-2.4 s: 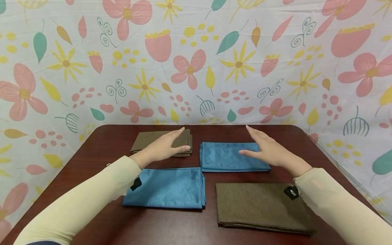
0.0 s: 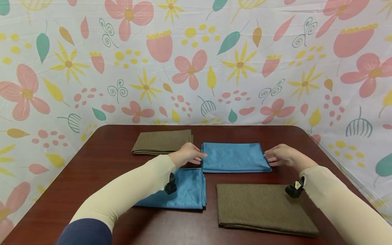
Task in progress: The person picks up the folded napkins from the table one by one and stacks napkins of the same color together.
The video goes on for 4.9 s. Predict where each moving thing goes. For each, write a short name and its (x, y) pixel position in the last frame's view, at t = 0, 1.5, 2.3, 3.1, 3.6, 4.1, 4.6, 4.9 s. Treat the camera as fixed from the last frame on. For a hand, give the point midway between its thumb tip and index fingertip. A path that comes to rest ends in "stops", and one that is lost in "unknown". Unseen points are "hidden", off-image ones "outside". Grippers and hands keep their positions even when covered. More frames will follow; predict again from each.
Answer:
blue folded napkin: (235, 157) (235, 157) (236, 154) (234, 149) (231, 147) (225, 143) (220, 141) (217, 143)
left hand: (210, 154) (211, 153) (211, 148) (209, 144) (205, 141) (199, 137) (194, 135) (191, 136)
right hand: (270, 154) (269, 156) (270, 151) (270, 147) (269, 145) (263, 142) (258, 140) (255, 141)

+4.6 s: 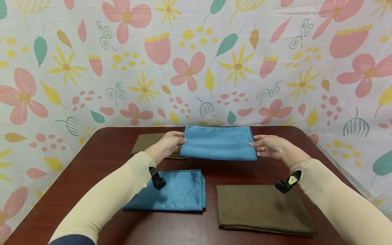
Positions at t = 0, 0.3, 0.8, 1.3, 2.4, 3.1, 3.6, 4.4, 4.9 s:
blue folded napkin: (219, 142) (216, 144) (212, 149) (201, 152) (183, 161) (172, 172) (166, 184) (164, 188) (164, 188)
left hand: (193, 137) (190, 138) (184, 141) (173, 142) (156, 151) (145, 163) (139, 173) (139, 180) (139, 180)
right hand: (256, 140) (254, 142) (249, 147) (242, 150) (226, 160) (216, 171) (211, 181) (209, 186) (209, 186)

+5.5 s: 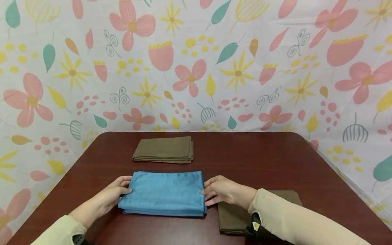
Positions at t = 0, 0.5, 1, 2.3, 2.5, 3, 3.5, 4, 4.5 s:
left hand: (140, 183) (140, 183) (140, 183) (135, 175) (138, 174) (147, 172) (163, 175) (185, 178) (194, 181)
right hand: (208, 189) (209, 190) (209, 190) (225, 184) (228, 183) (236, 181) (244, 182) (251, 181) (256, 181)

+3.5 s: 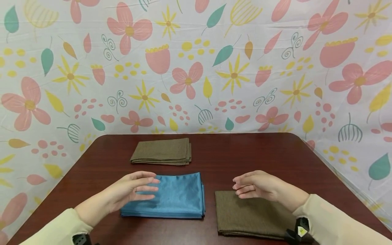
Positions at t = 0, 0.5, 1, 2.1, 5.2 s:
left hand: (161, 176) (182, 179) (191, 182) (214, 193) (226, 204)
right hand: (241, 182) (248, 181) (253, 181) (276, 179) unknown

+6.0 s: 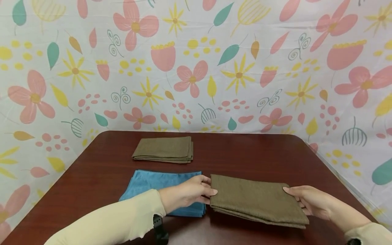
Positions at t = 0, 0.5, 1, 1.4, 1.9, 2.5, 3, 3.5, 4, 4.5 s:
brown folded napkin: (255, 200) (246, 186) (239, 174) (234, 165) (225, 155) (215, 150) (207, 148) (198, 144) (191, 142) (183, 137)
left hand: (221, 186) (213, 173) (205, 164) (199, 159) (192, 153) (183, 149) (178, 145) (171, 141) (165, 139) (158, 134)
right hand: (293, 189) (286, 180) (276, 168) (270, 157) (262, 146) (255, 143) (244, 141) (235, 137) (227, 135) (220, 131)

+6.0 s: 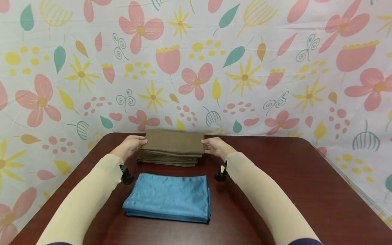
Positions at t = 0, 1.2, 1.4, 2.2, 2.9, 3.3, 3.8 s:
brown folded napkin: (173, 143) (170, 150) stops
left hand: (152, 139) (149, 148) unknown
right hand: (209, 140) (204, 147) (205, 147) (205, 146) (207, 146) (210, 145) (214, 141)

